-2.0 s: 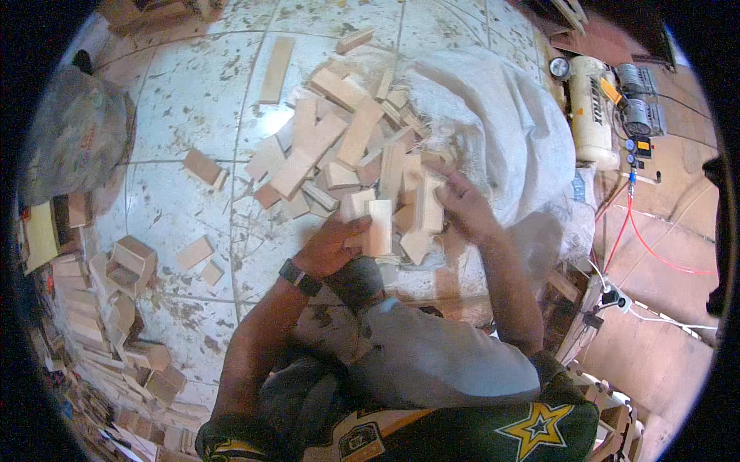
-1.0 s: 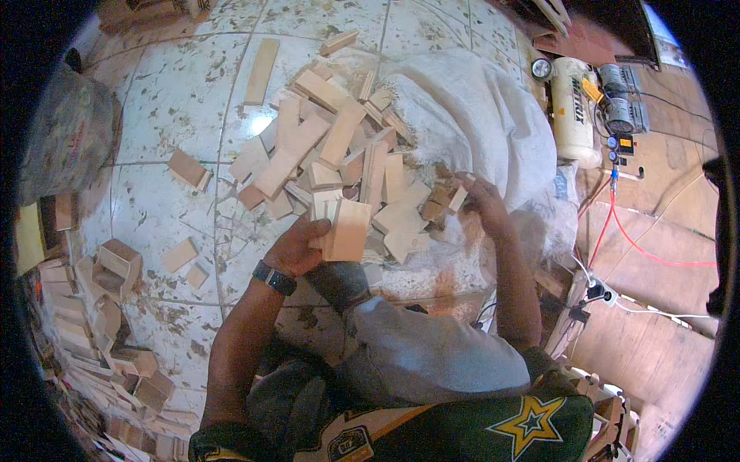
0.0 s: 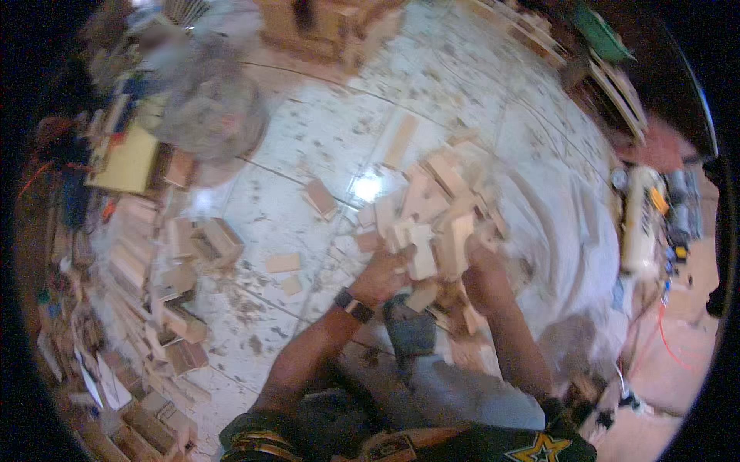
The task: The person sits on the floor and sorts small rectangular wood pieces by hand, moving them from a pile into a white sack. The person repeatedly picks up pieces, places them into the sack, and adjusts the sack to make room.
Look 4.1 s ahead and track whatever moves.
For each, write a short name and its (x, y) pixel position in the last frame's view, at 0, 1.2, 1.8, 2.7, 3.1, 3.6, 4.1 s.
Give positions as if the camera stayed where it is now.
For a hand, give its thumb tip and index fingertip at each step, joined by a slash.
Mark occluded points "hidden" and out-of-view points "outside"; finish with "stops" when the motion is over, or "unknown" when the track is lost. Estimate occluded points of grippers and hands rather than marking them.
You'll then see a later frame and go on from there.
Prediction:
bundle of plywood pieces: hidden hidden hidden hidden (526, 290) (461, 299) (462, 293)
left hand: (414, 245)/(416, 227) (346, 239)/(347, 216) (417, 296)/(422, 282) (437, 307)/(442, 294) (471, 304)/(474, 291) (468, 305)/(464, 296) (474, 301)/(464, 284)
right hand: (471, 235)/(449, 236) (515, 276)/(519, 266) (503, 320)/(526, 294) (517, 300)/(517, 284) (534, 280)/(524, 283) (518, 285)/(518, 284) (521, 291)/(527, 285)

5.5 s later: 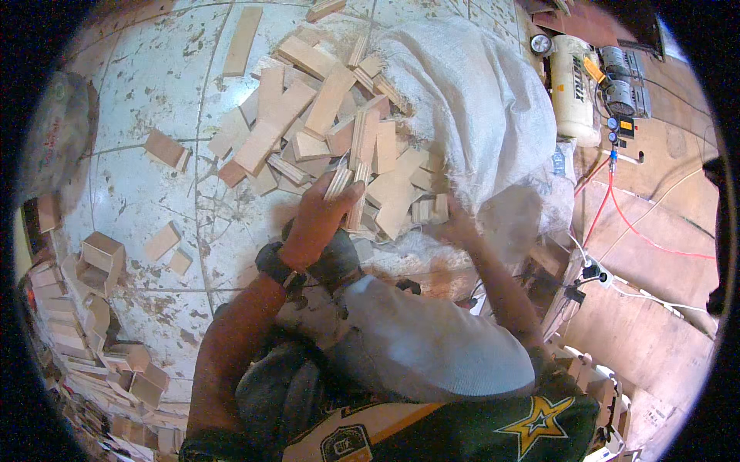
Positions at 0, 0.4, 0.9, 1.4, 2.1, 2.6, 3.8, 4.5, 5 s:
white woven sack: (480, 106) (480, 106) (480, 106) (480, 106) (480, 106) (480, 106) (480, 106) (480, 106) (489, 88)
bundle of plywood pieces: (349, 191) (353, 195) (354, 180) (336, 174) (325, 152) (230, 154) hidden hidden hidden
handful of plywood blocks: (432, 209) (452, 190) (422, 177) (380, 169) (430, 149) (247, 141) hidden hidden hidden
left hand: (360, 188)/(355, 187) (363, 195)/(365, 196) (365, 187)/(358, 169) (343, 182)/(342, 164) (323, 144)/(346, 134) (202, 140)/(234, 137) (186, 174)/(175, 146) (227, 185)/(221, 168) (232, 180)/(231, 164)
right hand: (423, 227)/(431, 193) (457, 181)/(441, 177) (405, 183)/(417, 154) (369, 178)/(375, 143) (416, 155)/(425, 119) (244, 115)/(236, 112) (442, 172)/(449, 167) (427, 179)/(427, 165) (466, 126)/(475, 126)

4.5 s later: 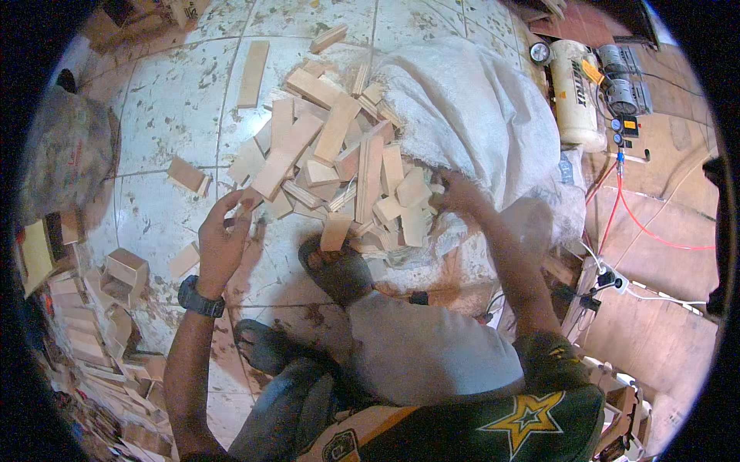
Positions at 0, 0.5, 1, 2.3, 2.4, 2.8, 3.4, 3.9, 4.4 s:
white woven sack: (481, 121) (487, 104) (476, 123) (476, 123) (476, 123) (476, 123) (487, 88) (466, 104) (468, 97)
stack of plywood rectangles: hidden hidden hidden (371, 245) (361, 243) (373, 236) (380, 220) (379, 218) (366, 220)
left hand: (246, 209)/(240, 194) (251, 204)/(249, 190) (276, 209)/(274, 191) (365, 233)/(373, 221) (357, 236)/(369, 227) (355, 258)/(371, 237) (393, 241)/(395, 195) (399, 229)/(390, 195) (375, 243)/(367, 203)
right hand: (437, 198)/(436, 184) (471, 144)/(481, 142) (438, 213)/(447, 192) (411, 249)/(406, 245) (432, 215)/(435, 214) (430, 245)/(443, 217) (533, 124)/(532, 123) (460, 172)/(460, 166) (471, 114)/(474, 109)

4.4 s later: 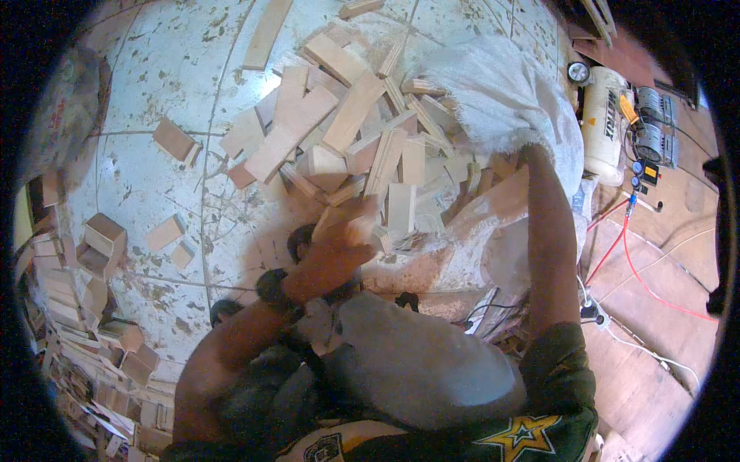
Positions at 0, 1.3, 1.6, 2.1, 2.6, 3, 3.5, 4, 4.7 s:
white woven sack: (503, 104) (502, 134) (508, 92) (516, 130) (510, 128) (499, 154) (499, 154) (517, 99) (540, 137)
stack of plywood rectangles: (368, 219) (166, 400) (163, 401) (147, 411) (146, 408) (197, 317) (177, 265) (189, 277) (183, 287)
pair of flat wood pieces: hidden hidden hidden hidden (484, 170) (241, 228) (186, 254) hidden hidden
left hand: (374, 247)/(372, 200) (187, 402)/(155, 336) (191, 408)/(156, 335) (143, 422)/(144, 345) (166, 413)/(154, 341) (208, 307)/(221, 277) (172, 254)/(198, 231) (185, 270)/(189, 227) (184, 278)/(184, 233)
right hand: (499, 120)/(502, 115) (484, 106)/(491, 98) (495, 78)/(495, 73) (427, 109)/(437, 85) (490, 153)/(484, 150) (254, 241)/(257, 231) (231, 281)/(210, 267) (502, 115)/(510, 111) (454, 135)/(458, 110)

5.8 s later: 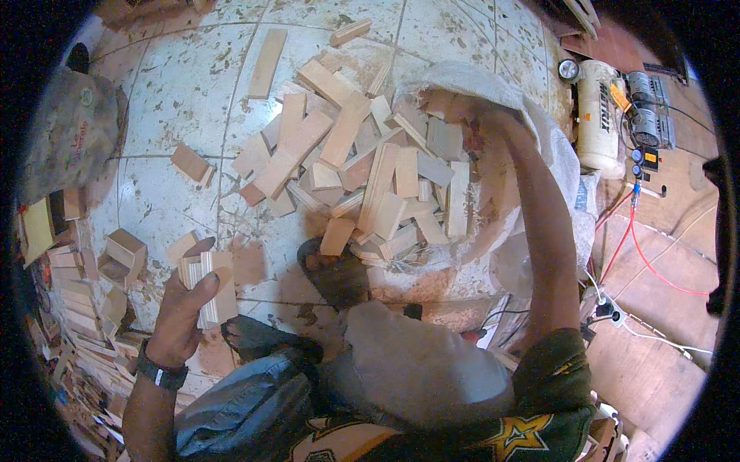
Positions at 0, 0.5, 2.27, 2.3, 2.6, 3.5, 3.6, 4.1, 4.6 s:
white woven sack: (534, 121) (528, 99) (509, 116) (510, 116) (510, 114) (512, 119) (509, 116) (512, 146) (512, 146)
handful of short wood blocks: hidden hidden hidden hidden hidden hidden hidden (461, 176) (468, 157)
right hand: (430, 103)/(431, 92) (468, 84)/(454, 87) (478, 157)/(478, 146) (477, 162)/(478, 153) (486, 141)/(484, 137) (471, 136)/(478, 126) (478, 136)/(484, 127) (458, 197)/(450, 186) (459, 155)/(475, 145)

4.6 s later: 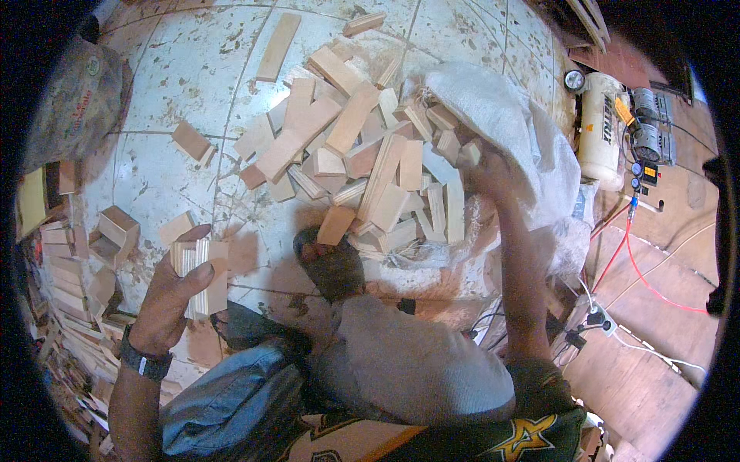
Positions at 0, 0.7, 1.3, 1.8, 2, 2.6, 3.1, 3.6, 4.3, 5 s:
white woven sack: (520, 133) (520, 133) (520, 133) (520, 133) (520, 133) (520, 133) (541, 145) (544, 142) (518, 110) (502, 112)
stack of plywood rectangles: (201, 275) (196, 272) (197, 254) (186, 253) (131, 227) hidden hidden hidden hidden hidden
handful of short wood blocks: (471, 156) (421, 163) (337, 180) (214, 232) (148, 203) hidden hidden hidden hidden hidden
left hand: (211, 268)/(209, 231) (204, 267)/(202, 231) (193, 236)/(210, 219) (194, 248)/(192, 224) (128, 231)/(135, 212) (38, 216)/(51, 196) (139, 397)/(104, 321) (143, 374)/(116, 324) (170, 321)/(149, 261) (176, 320)/(160, 252)
right hand: (462, 154)/(478, 145) (462, 145)/(481, 125) (324, 219)/(312, 162) (202, 265)/(200, 228) (136, 241)/(132, 205) (172, 92)/(179, 67) (472, 118)/(469, 114) (448, 87)/(450, 82) (445, 109)/(449, 92) (391, 122)/(395, 105)

